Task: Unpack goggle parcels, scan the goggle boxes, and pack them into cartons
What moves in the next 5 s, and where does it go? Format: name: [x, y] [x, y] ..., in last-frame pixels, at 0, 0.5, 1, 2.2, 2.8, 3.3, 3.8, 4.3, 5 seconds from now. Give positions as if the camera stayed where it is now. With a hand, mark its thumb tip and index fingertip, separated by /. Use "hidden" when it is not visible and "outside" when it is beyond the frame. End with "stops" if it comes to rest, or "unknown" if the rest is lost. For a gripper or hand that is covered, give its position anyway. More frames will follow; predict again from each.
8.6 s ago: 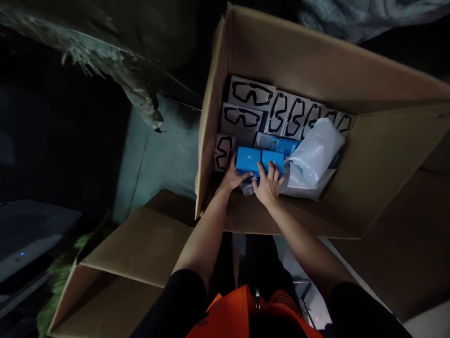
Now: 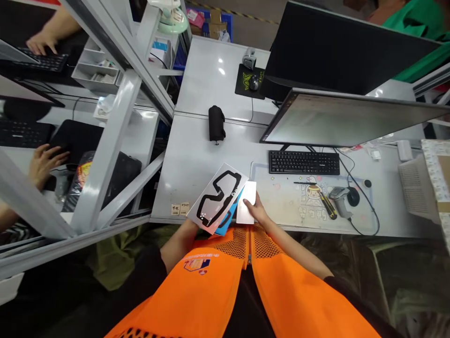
white goggle box: hidden hidden [272, 201] hidden [338, 227] [339, 225] [332, 235] [220, 250] [204, 202]
blue goggle box: [229, 216] [263, 208] [266, 201] [266, 201] [266, 201] [266, 201] [266, 201] [266, 201] [266, 196]
white goggle box: [246, 203] [275, 200] stops
gray handheld barcode scanner: [340, 200] [340, 200] [340, 200] [340, 200] [342, 198] [364, 205] [379, 211] [352, 196] [378, 203]
right hand: [244, 199]/[253, 188] [271, 196]/[277, 186] [297, 201]/[295, 189] [328, 180]/[330, 171] [336, 207]/[341, 198] [358, 207]/[354, 209] [375, 214]/[374, 214] [345, 199]/[346, 204] unknown

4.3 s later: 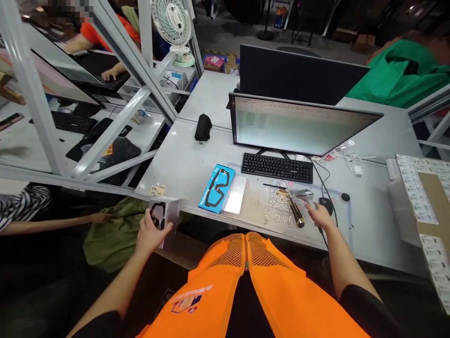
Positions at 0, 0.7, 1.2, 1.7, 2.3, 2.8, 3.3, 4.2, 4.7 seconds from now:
white goggle box: [164, 219] [165, 179] stops
blue goggle box: [217, 188] [222, 185] [248, 195] [251, 203] [191, 184] [176, 179] stops
blue goggle box: hidden hidden [218, 190] [218, 190] [218, 190] [218, 190] [212, 190] [275, 209] [281, 202]
gray handheld barcode scanner: [306, 197] [319, 199] [333, 201] [323, 203] [308, 204] [303, 209] [302, 209] [358, 210] [367, 221]
left hand: [171, 222]/[147, 209] [236, 190]/[219, 167] [250, 195]/[234, 172] [255, 202]/[240, 178] [196, 182]/[182, 169] [201, 179]/[188, 166] [224, 192]/[207, 178] [263, 206]/[273, 203] [266, 198]/[273, 197]

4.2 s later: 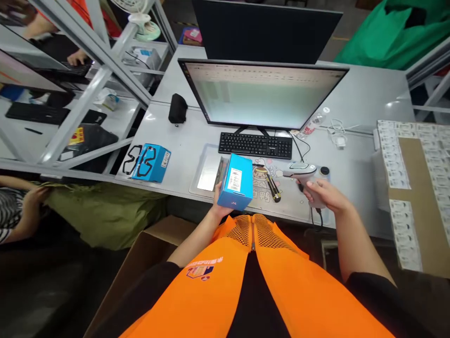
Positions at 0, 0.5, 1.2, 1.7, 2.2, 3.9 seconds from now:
blue goggle box: [236, 182] [245, 176] [169, 163] [160, 164] [163, 166] [163, 166]
gray handheld barcode scanner: [302, 174] [298, 182] [285, 177] [281, 181] [274, 177] [279, 176]
left hand: [225, 180]/[240, 179] [231, 173]/[243, 173] [173, 166]/[153, 154] [183, 165]/[172, 157] [215, 186]/[207, 164] [221, 186]/[204, 176]
right hand: [305, 181]/[297, 184] [307, 196]/[295, 195] [287, 185]/[287, 190] [279, 189]/[284, 197] [275, 185]/[280, 192] [279, 185]/[284, 180]

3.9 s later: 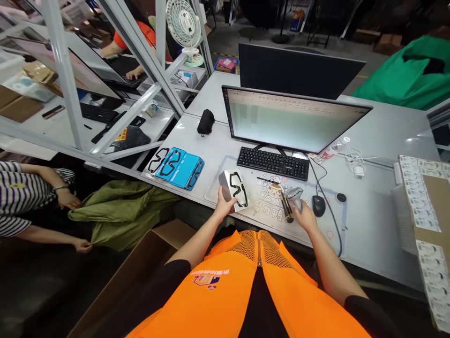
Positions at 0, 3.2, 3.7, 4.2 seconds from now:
white goggle box: [157, 160] [160, 286] [181, 268] [179, 270]
blue goggle box: [171, 163] [178, 266] [193, 252] [193, 256]
blue goggle box: [188, 172] [172, 263] [189, 248] [190, 250]
white goggle box: [233, 190] [183, 250] [196, 237] [195, 238]
left hand: [238, 198]/[223, 186] [157, 286]/[156, 288] [179, 267]/[177, 273] [182, 254]/[178, 252]
right hand: [294, 206]/[299, 201] [173, 252]/[181, 243] unknown

